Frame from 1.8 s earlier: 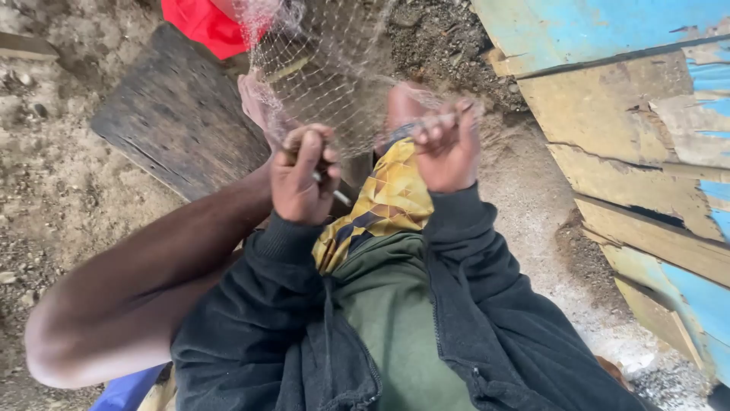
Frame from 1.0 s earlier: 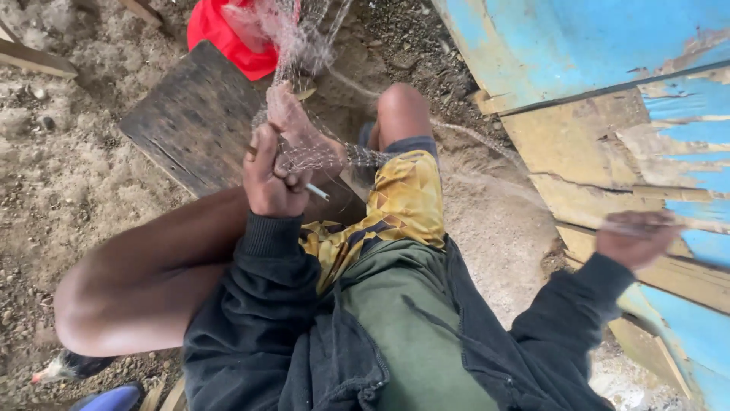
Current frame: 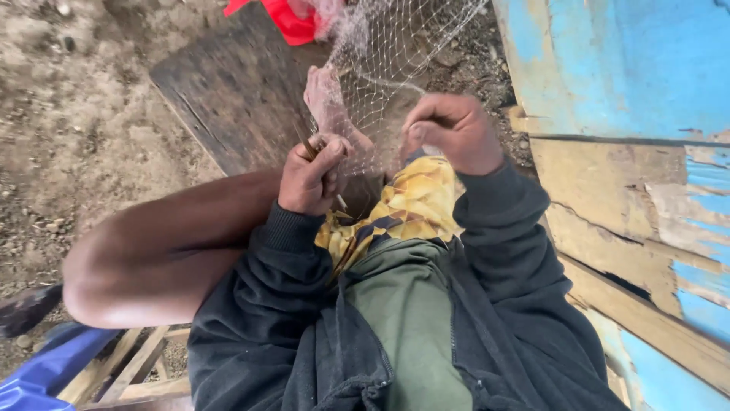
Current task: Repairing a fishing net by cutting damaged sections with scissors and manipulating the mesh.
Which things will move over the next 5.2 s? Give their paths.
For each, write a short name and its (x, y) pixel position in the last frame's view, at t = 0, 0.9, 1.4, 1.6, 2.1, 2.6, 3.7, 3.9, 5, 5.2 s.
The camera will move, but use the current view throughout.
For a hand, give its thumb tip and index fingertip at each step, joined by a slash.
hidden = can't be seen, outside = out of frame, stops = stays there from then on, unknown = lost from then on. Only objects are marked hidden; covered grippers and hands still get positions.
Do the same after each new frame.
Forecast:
white mesh fishing net: (382, 80) (412, 88) (416, 86) (412, 81) (406, 79) (411, 79) (435, 82) (460, 84) outside (495, 35)
wooden netting needle with white line: (323, 171) (420, 196) (418, 186) (414, 189) (381, 181) (375, 180) (393, 199) (379, 195) (347, 151) (362, 150)
left hand: (337, 144)/(345, 150) (444, 153)/(441, 152) (436, 157)/(433, 153) (428, 158)/(424, 155) (396, 160)/(403, 158) (389, 155)/(395, 154) (400, 146)/(408, 146) (367, 144)/(392, 143) (349, 150)/(364, 143) (374, 159)/(383, 149)
right hand: (408, 130)/(407, 133) (574, 127)/(569, 127) (565, 142)/(564, 141) (551, 144)/(551, 141) (505, 145)/(513, 144) (503, 141)/(506, 140) (546, 141)/(547, 138) (583, 151)/(587, 153) (538, 185)/(536, 186) (483, 183)/(481, 184)

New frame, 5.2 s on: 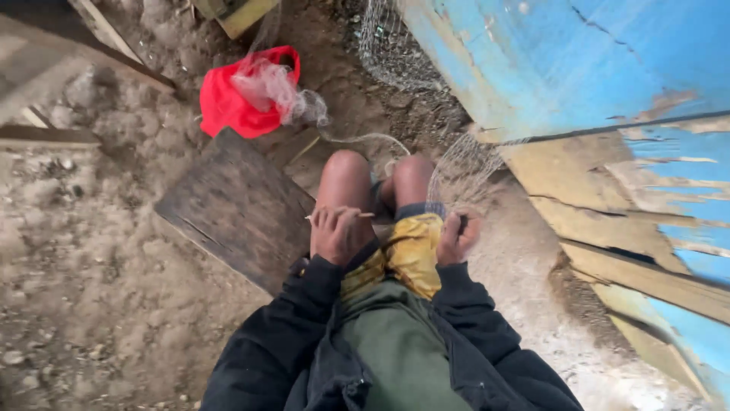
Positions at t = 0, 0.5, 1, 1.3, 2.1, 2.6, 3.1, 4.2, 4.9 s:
white mesh fishing net: (422, 91) (420, 84) (429, 63) (488, 52) (477, 86) (486, 70) (509, 92) (490, 106) (472, 82)
wooden netting needle with white line: (342, 216) (352, 211) (346, 204) (361, 210) (441, 243) (528, 191) (551, 219) (447, 230) (529, 193)
left hand: (355, 219)/(359, 209) (357, 219)/(360, 212) (351, 208)/(353, 203) (340, 193)/(337, 182) (458, 242)/(470, 234) (555, 196)/(560, 182) (577, 213)/(586, 198) (441, 240)/(447, 230) (507, 235)/(512, 228)
right hand: (454, 210)/(453, 211) (428, 213)/(426, 214) (466, 223)/(459, 224) (552, 248)/(543, 247) (493, 274)/(496, 274) (474, 294)/(477, 291) (465, 299)/(469, 294) (478, 290)/(479, 285) (468, 289)/(472, 288)

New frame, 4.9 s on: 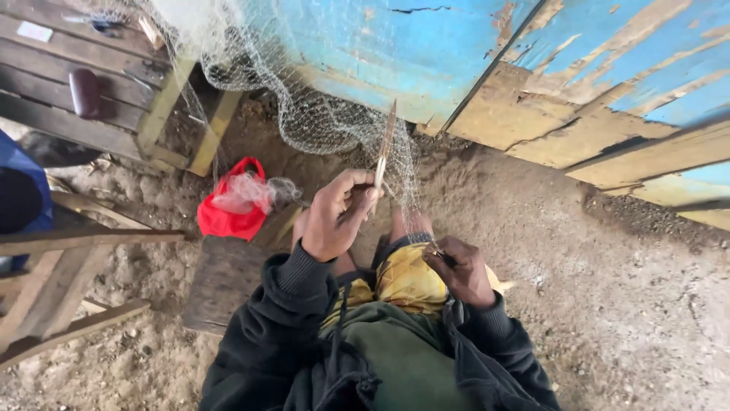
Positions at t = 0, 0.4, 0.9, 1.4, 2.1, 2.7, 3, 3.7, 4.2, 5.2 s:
white mesh fishing net: (319, 108) (306, 109) (298, 96) (320, 107) (318, 117) (287, 121) (284, 121) (282, 111) (293, 103) (278, 52)
wooden netting needle with white line: (384, 154) (364, 124) (341, 121) (367, 104) (384, 87) (363, 92) (364, 94) (352, 93) (317, 181) outside
left hand: (372, 191)/(379, 184) (368, 162)/(371, 159) (355, 149)/(354, 143) (373, 165)/(366, 145) (333, 220)/(342, 217) (350, 172)/(345, 161) (350, 166)/(347, 159) (314, 166)/(321, 145) (295, 220)/(295, 216) (328, 82)/(332, 77)
right hand: (424, 254)/(427, 251) (415, 258)/(418, 252) (410, 266)/(413, 263) (419, 265)/(423, 268) (425, 267)/(424, 262) (394, 280)/(395, 275) (391, 282)/(393, 278) (391, 267)/(392, 263) (404, 256)/(403, 253) (393, 271)/(400, 273)

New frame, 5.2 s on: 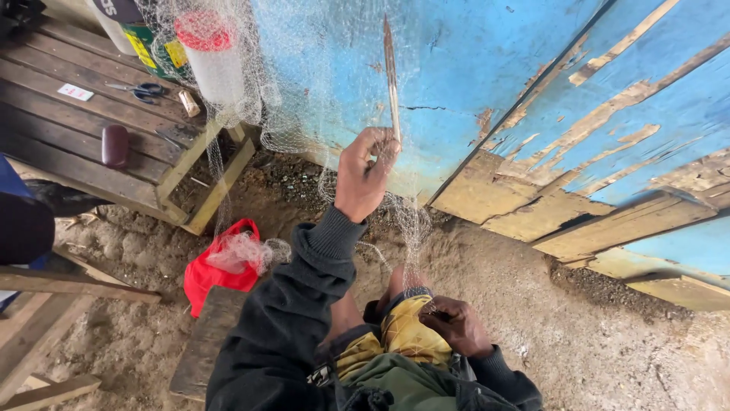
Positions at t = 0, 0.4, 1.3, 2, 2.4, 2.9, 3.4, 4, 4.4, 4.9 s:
white mesh fishing net: (331, 126) (337, 121) (318, 102) (354, 172) (365, 197) (318, 203) (330, 254) (344, 247) (336, 237) (331, 240)
wooden netting needle with white line: (391, 82) (404, 104) (355, 105) (382, 91) hidden hidden hidden hidden hidden hidden
left hand: (394, 144)/(395, 141) (399, 153)/(397, 148) (359, 157)/(361, 155) (322, 215)/(329, 216) (389, 303)/(409, 294) (343, 305)/(351, 303) (347, 309)/(350, 298) (339, 306)/(344, 300) (330, 283)/(338, 291) (329, 292)/(336, 292)
right hand: (419, 316)/(424, 319) (417, 322)/(421, 326) (418, 314)/(432, 323) (428, 318)/(427, 321) (407, 328)/(409, 324) (407, 303)/(406, 294) (421, 282)/(408, 280) (383, 272)/(382, 270) (380, 263)/(386, 263) (355, 275)/(340, 266)

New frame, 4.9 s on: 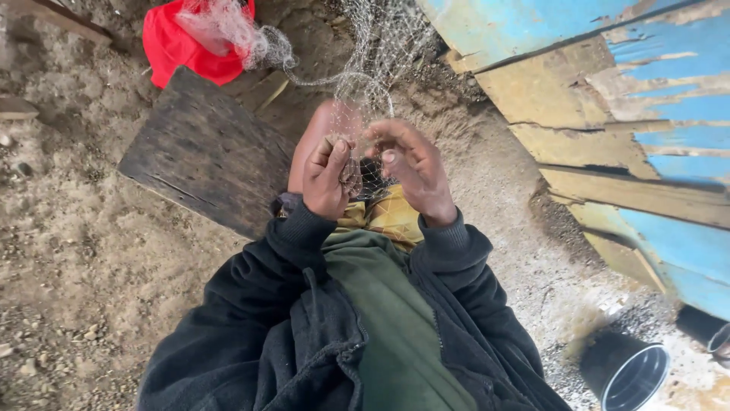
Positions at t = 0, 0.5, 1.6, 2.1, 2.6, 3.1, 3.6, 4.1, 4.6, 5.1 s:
white mesh fishing net: (371, 80) (358, 83) (381, 75) (390, 77) (395, 78) (394, 75) (345, 65) (341, 70) stops
left hand: (338, 142)/(345, 146) (320, 138)/(332, 140) (338, 147)/(345, 150) (349, 148)/(357, 157) (370, 177)/(391, 141) (379, 140)/(385, 139) (341, 144)/(346, 140) (336, 145)/(341, 141) (330, 145)/(338, 143) (328, 141)/(333, 137)
right hand: (390, 151)/(372, 127) (384, 149)/(393, 145) (426, 158)/(424, 153) (422, 169)/(421, 166) (415, 177)/(417, 176) (416, 173)/(419, 170) (395, 143)/(376, 115) (373, 135)/(356, 126) (371, 140)/(355, 129) (372, 132)/(364, 137)

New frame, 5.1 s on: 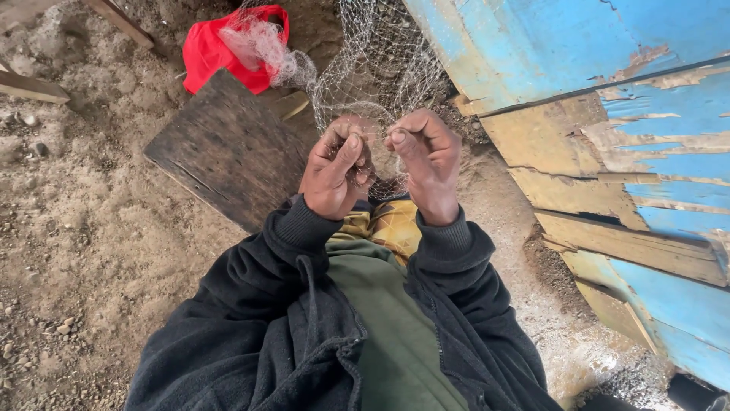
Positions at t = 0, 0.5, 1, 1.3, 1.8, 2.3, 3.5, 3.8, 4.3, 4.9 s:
white mesh fishing net: (379, 80) (380, 80) (379, 76) (382, 76) (386, 73) (381, 75) (382, 80) (377, 80) (376, 76) (364, 69)
left hand: (355, 140)/(360, 137) (352, 135)/(353, 137) (348, 131)/(354, 134) (356, 119)/(360, 121) (363, 125)/(371, 126) (391, 139)/(392, 134) (383, 135)/(386, 145) (379, 136)/(381, 145) (372, 138)/(375, 143) (368, 140)/(371, 142)
right hand: (400, 131)/(391, 136) (403, 137)/(397, 147) (407, 135)/(402, 143) (408, 135)/(399, 143) (411, 132)/(404, 140) (409, 136)/(402, 141) (412, 136)/(404, 146) (408, 137)/(402, 147) (409, 135)/(394, 146) (381, 138)/(384, 134)

